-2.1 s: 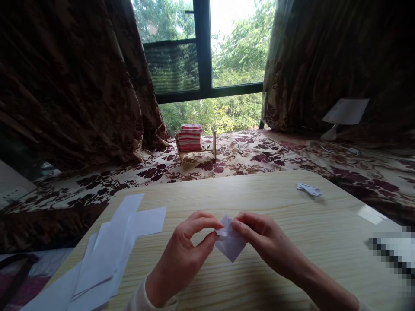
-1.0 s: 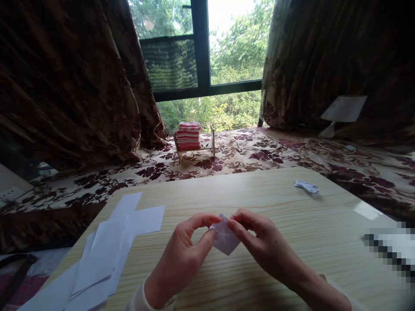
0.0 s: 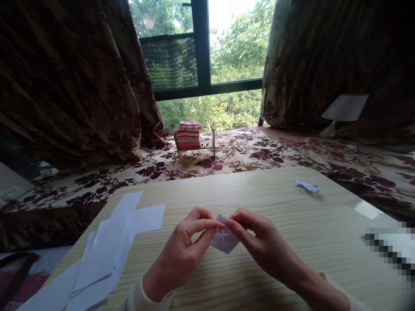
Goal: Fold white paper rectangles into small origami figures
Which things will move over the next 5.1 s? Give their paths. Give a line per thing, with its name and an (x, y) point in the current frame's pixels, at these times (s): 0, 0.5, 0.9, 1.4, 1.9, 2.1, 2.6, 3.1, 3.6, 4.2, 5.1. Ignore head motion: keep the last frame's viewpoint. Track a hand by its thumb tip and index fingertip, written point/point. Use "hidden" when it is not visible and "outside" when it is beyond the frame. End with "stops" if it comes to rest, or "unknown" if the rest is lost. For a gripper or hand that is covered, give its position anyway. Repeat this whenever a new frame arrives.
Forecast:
folded white paper square: (225, 235) (225, 236) (224, 238) (224, 238) (223, 239) (223, 239) (223, 238) (230, 250) (229, 236) (233, 250) (217, 228)
left hand: (217, 230)/(229, 231) (218, 229)/(223, 231) (219, 226)/(224, 228) (218, 225)/(220, 229) (218, 226)/(218, 229) (219, 226)/(215, 221) (224, 225)/(229, 236) (229, 238)/(229, 254) (231, 233)/(237, 239) (233, 237)/(238, 257) (221, 224)/(228, 230)
right hand: (227, 221)/(229, 236) (227, 221)/(230, 235) (226, 223)/(230, 238) (225, 223)/(229, 239) (225, 225)/(229, 240) (225, 224)/(229, 239) (225, 224)/(228, 238) (223, 230)/(228, 243) (229, 216)/(233, 229) (223, 226)/(231, 244) (227, 227)/(226, 215)

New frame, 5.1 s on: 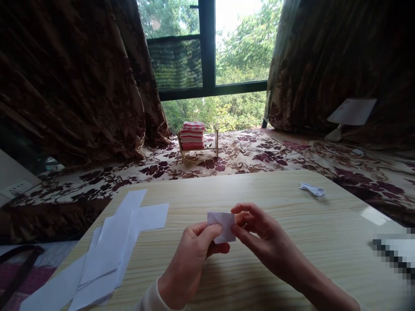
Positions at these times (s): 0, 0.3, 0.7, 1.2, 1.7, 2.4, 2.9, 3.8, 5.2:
folded white paper square: (222, 227) (221, 225) (220, 225) (221, 228) (216, 225) (217, 223) (221, 233) (213, 222) (220, 234)
left hand: (226, 224)/(233, 229) (228, 230)/(233, 238) (229, 232)/(234, 233) (229, 232)/(236, 235) (226, 228)/(231, 233) (224, 223)/(231, 229) (224, 228)/(228, 239) (220, 219)/(222, 224) (224, 223)/(227, 233)
right hand: (232, 227)/(231, 215) (232, 228)/(232, 220) (231, 229)/(228, 227) (233, 230)/(228, 229) (234, 231)/(223, 234) (227, 227)/(227, 230) (229, 228)/(232, 239) (228, 224)/(224, 227) (230, 231)/(226, 235)

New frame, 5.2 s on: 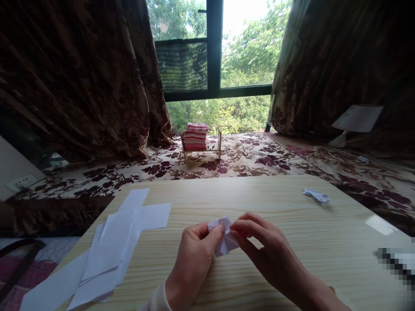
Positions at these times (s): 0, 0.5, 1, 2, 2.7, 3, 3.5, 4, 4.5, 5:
folded white paper square: (224, 236) (228, 244) (223, 239) (219, 239) (225, 244) (226, 245) (227, 243) (227, 239) (229, 234) (223, 226)
left hand: (229, 225)/(231, 235) (228, 233)/(228, 247) (227, 231)/(230, 241) (230, 243)/(225, 251) (231, 242)/(230, 252) (232, 242)/(232, 253) (237, 237)/(232, 253) (238, 236)/(242, 256) (235, 231)/(240, 245) (225, 219)/(230, 223)
right hand: (234, 233)/(230, 237) (243, 233)/(229, 222) (235, 240)/(223, 229) (228, 234)/(225, 241) (240, 239)/(229, 247) (239, 238)/(230, 246) (241, 237)/(230, 245) (235, 236)/(237, 246) (237, 224)/(242, 240) (231, 242)/(232, 209)

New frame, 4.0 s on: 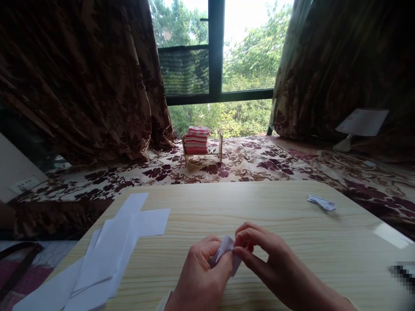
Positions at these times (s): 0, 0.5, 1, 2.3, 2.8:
folded white paper square: (226, 251) (228, 246) (222, 236) (223, 246) (228, 248)
left hand: (238, 248)/(242, 271) (234, 243)/(240, 259) (224, 229)/(229, 232) (225, 231)/(232, 241) (231, 237)/(236, 243)
right hand: (235, 248)/(237, 259) (237, 235)/(242, 253) (231, 254)/(232, 218) (239, 246)/(229, 243) (239, 242)/(232, 246)

